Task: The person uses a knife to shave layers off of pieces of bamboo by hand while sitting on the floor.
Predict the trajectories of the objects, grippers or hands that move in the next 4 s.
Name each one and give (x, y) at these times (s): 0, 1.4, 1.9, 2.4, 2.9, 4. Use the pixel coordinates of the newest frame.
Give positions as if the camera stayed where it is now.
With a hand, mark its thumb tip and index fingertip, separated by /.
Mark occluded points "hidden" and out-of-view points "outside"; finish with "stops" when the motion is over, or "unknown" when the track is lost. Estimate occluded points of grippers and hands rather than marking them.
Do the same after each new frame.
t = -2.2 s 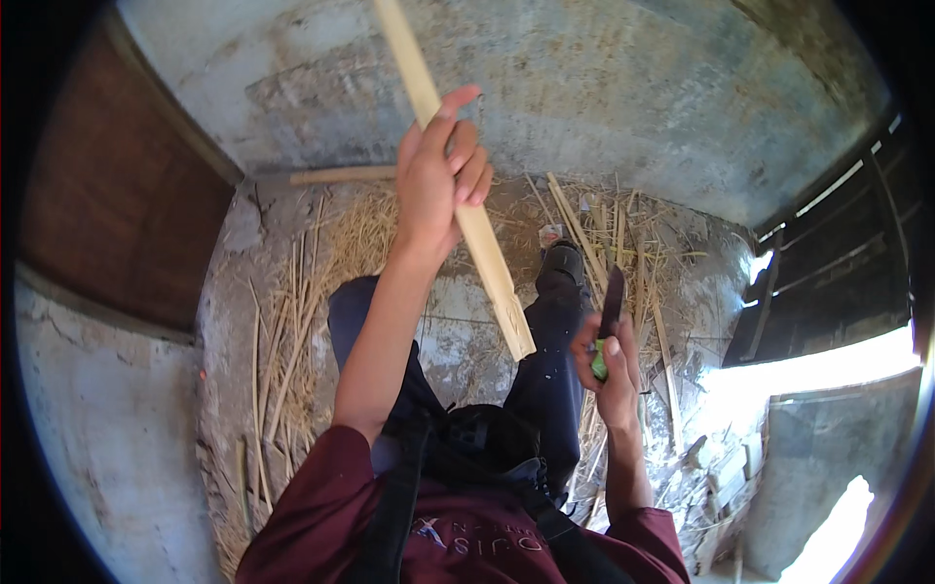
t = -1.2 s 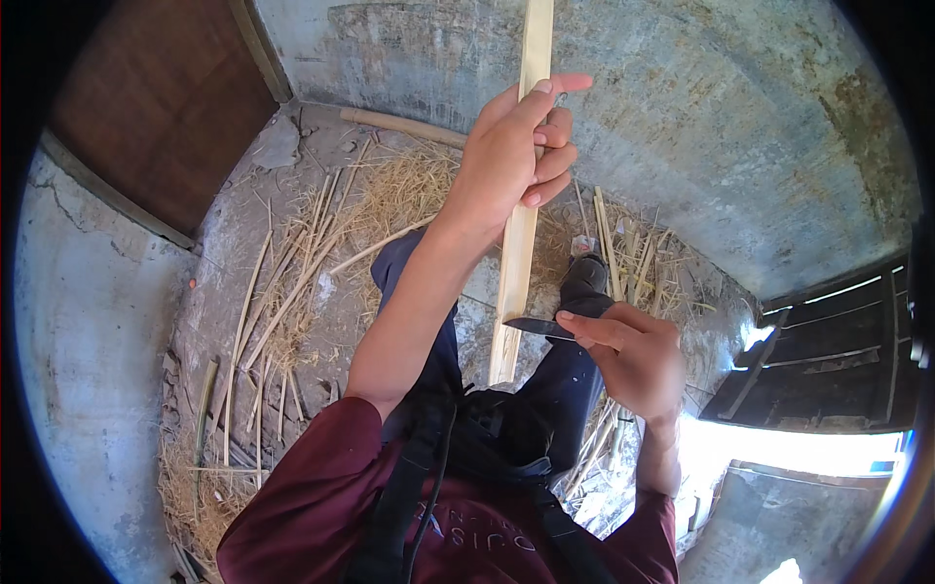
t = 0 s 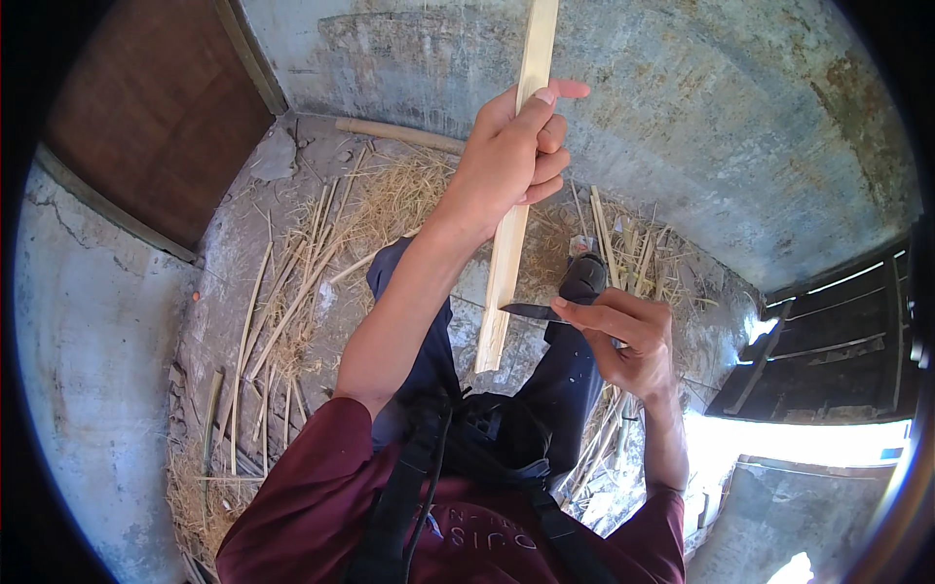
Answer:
long pale bamboo strip: (523, 161) (529, 159) (541, 160) (538, 161) (537, 159) (560, 161)
green-handled knife: (567, 317) (553, 352) (573, 321) (555, 353) (563, 333) (578, 331)
left hand: (559, 93)/(588, 97) (561, 99)/(590, 106) (576, 98)/(604, 111) (575, 98)/(602, 106) (575, 98)/(604, 108) (601, 98)/(631, 107)
right hand: (583, 322)/(559, 301) (570, 355)/(544, 342) (584, 323)/(565, 306) (568, 355)/(545, 341) (573, 337)/(550, 319) (595, 335)/(569, 317)

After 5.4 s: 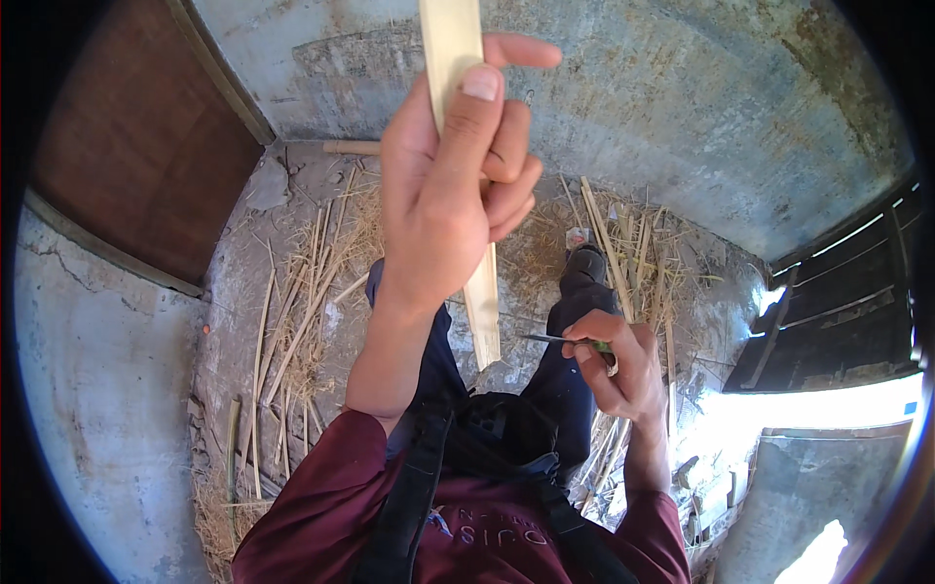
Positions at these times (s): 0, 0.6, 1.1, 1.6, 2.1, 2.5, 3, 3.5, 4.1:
long pale bamboo strip: (466, 161) (473, 155) (500, 157) (536, 138) (564, 170) stops
green-handled knife: (576, 343) (562, 342) (551, 348) (576, 336) (595, 335) (592, 330) (583, 331) (578, 331) (581, 350)
left hand: (484, 61)/(548, 53) (501, 47)/(581, 42) (525, 71)/(593, 80) (554, 80)/(604, 93) (583, 115)/(615, 137) (589, 113)/(612, 138) (584, 107)/(604, 135) (581, 107)/(598, 133) (587, 107)/(606, 134)
right hand: (577, 345)/(569, 330) (580, 348)/(542, 338) (581, 347)/(539, 345) (582, 336)/(564, 324) (601, 337)/(590, 324) (591, 328)/(585, 312) (586, 335)/(570, 321) (581, 333)/(566, 321) (581, 351)/(570, 345)

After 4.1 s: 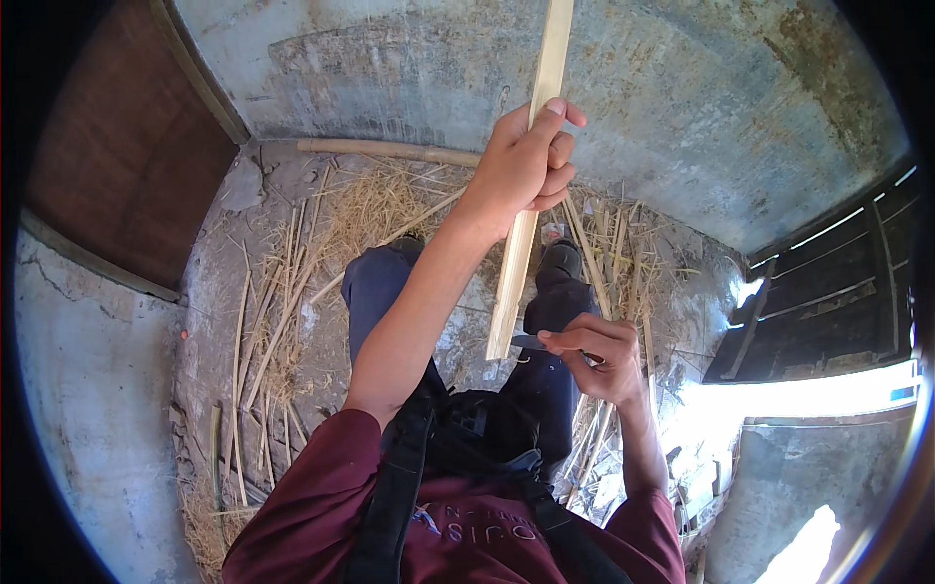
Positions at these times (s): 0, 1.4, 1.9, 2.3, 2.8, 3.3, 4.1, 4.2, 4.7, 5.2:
long pale bamboo strip: (535, 161) (540, 157) (545, 156) (538, 146) (521, 137) (535, 118) (530, 124) (527, 124) (511, 124) (540, 143)
green-handled knife: (558, 346) (549, 343) (564, 332) (537, 369) (588, 331) (584, 315) (567, 329) (567, 330) (585, 328) (602, 326)
left hand: (563, 102)/(582, 128) (565, 99)/(583, 125) (573, 96)/(590, 122) (565, 84)/(583, 106) (528, 64)/(550, 83) (537, 54)/(555, 70) (534, 57)/(554, 75) unknown
right hand: (558, 347)/(547, 341) (550, 345)/(544, 337) (564, 331)/(556, 325) (549, 364)/(537, 361) (585, 337)/(593, 315) (578, 324)/(589, 302) (563, 332)/(565, 313) (568, 332)/(569, 311) (580, 336)/(593, 322) (621, 342)/(604, 322)

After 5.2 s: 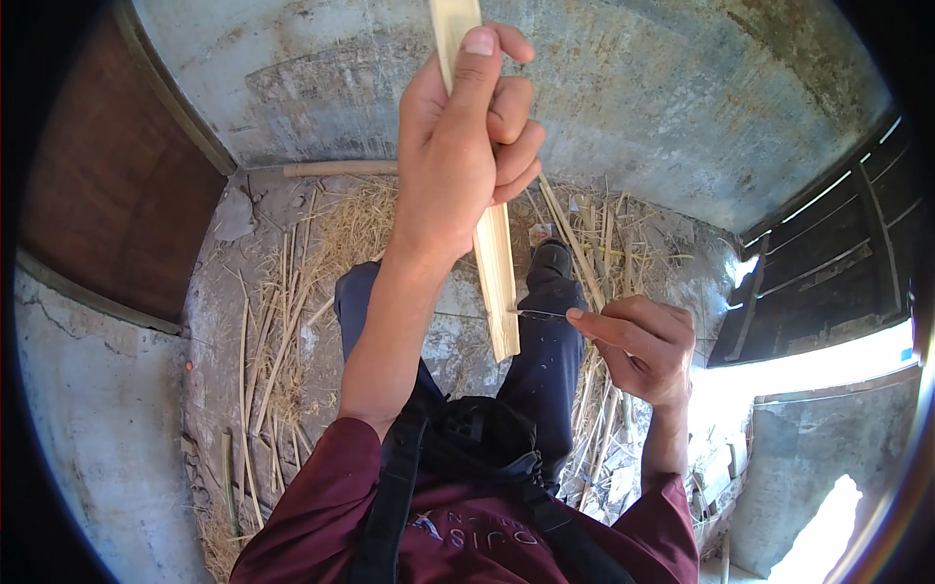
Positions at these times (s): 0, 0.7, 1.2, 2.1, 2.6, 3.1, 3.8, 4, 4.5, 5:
long pale bamboo strip: (476, 146) (492, 155) (498, 159) (498, 158) (475, 134) (466, 141) (408, 150) (348, 177) (300, 240) (284, 258)
green-handled knife: (576, 318) (568, 328) (558, 342) (556, 336) (545, 351) (543, 332) (591, 333) (548, 359) (509, 335) (505, 329)
left hand: (477, 28)/(533, 59) (512, 39)/(563, 71) (524, 47)/(574, 85) (518, 53)/(565, 90) (490, 19)/(539, 47) (487, 28)/(537, 56) (370, 44)/(431, 55) (284, 90)/(342, 75) (195, 180)/(243, 133) (179, 203)/(220, 147)
right hand: (599, 333)/(575, 313) (593, 335)/(570, 327) (574, 341)/(560, 341) (567, 335)/(553, 334) (564, 351)/(544, 348) (561, 333)/(540, 329) (569, 338)/(588, 319) (537, 350)/(543, 347) (510, 347)/(509, 337) (510, 345)/(508, 333)

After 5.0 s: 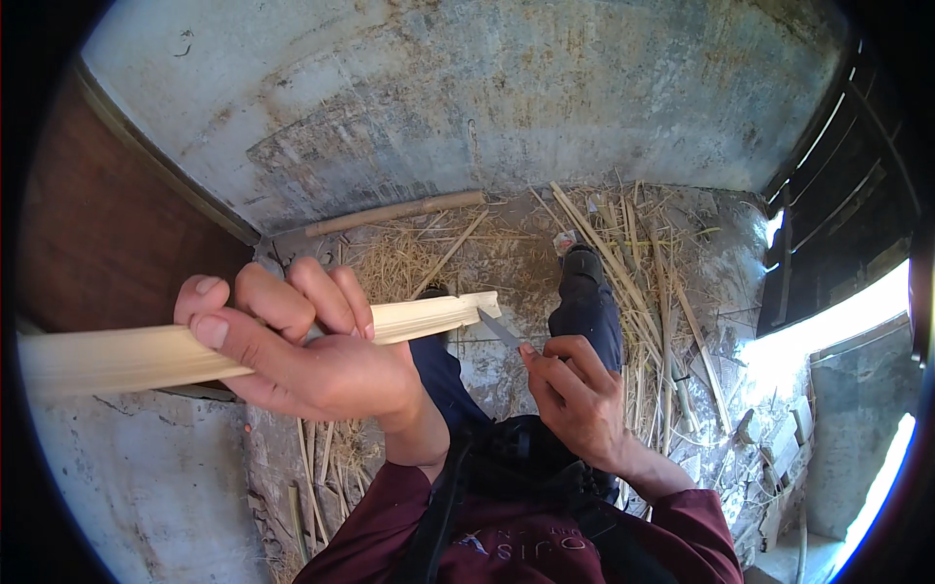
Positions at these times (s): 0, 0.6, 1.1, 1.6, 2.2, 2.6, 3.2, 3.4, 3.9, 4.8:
long pale bamboo strip: (285, 339) (244, 349) (204, 348) (267, 267) (275, 268) (245, 314) (240, 356) (251, 343) (239, 343) (280, 240)
green-handled knife: (526, 352) (514, 352) (566, 337) (540, 323) (525, 345) (524, 340) (525, 332) (499, 351) (516, 336) (538, 336)
left hand: (194, 313)/(214, 262) (149, 335)/(166, 280) (120, 322)/(129, 275) (184, 206)/(208, 166) (189, 214)/(217, 168) (153, 277)/(170, 222) (131, 346)/(148, 277) (143, 328)/(163, 259) (132, 334)/(148, 266) (210, 181)/(231, 147)
right hand: (534, 366)/(529, 356) (522, 365)/(516, 356) (553, 327)/(555, 316) (541, 328)/(532, 308) (527, 353)/(516, 333) (545, 362)/(528, 333) (540, 370)/(523, 329) (526, 381)/(507, 349) (532, 360)/(514, 332) (541, 341)/(533, 324)

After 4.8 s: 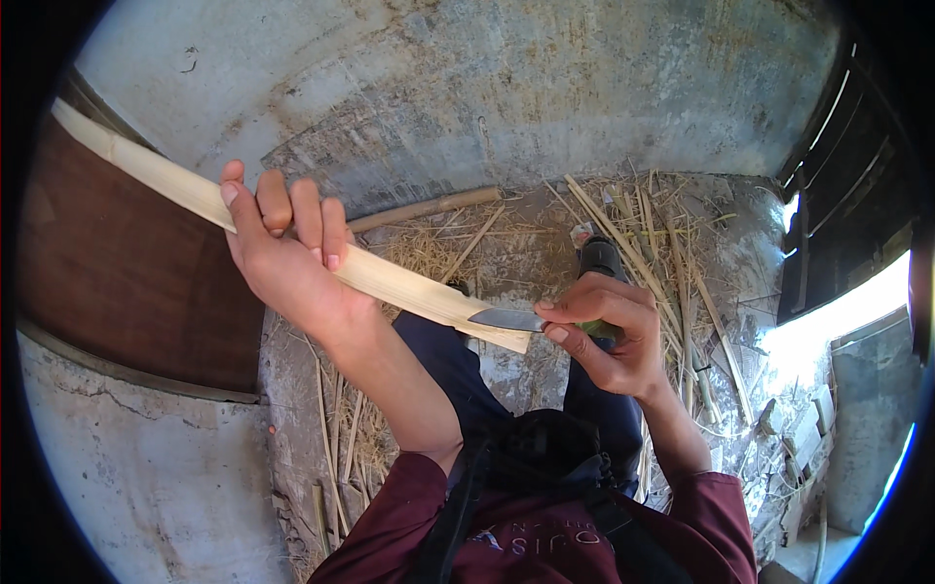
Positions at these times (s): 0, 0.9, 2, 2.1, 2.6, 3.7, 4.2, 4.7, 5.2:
long pale bamboo strip: (292, 238) (297, 243) (308, 215) (305, 218) (322, 218) (366, 199) (386, 243) (411, 255) (436, 246)
green-handled knife: (545, 323) (542, 328) (542, 327) (540, 320) (586, 304) (589, 302) (670, 300) (654, 401) (659, 391)
left hand: (224, 187)/(242, 155) (224, 189)/(249, 156) (250, 153)/(270, 123) (243, 160)/(264, 129) (255, 149)/(294, 115) (313, 118)/(349, 101) (351, 209)/(374, 203) (408, 240)/(424, 241) (490, 260)/(468, 239)
right hand: (549, 328)/(539, 310) (541, 333)/(534, 325) (547, 334)/(543, 317) (543, 336)/(539, 320) (586, 315)/(585, 292) (591, 308)/(576, 288) (672, 314)/(681, 289) (654, 406)/(665, 398) (656, 398)/(668, 386)

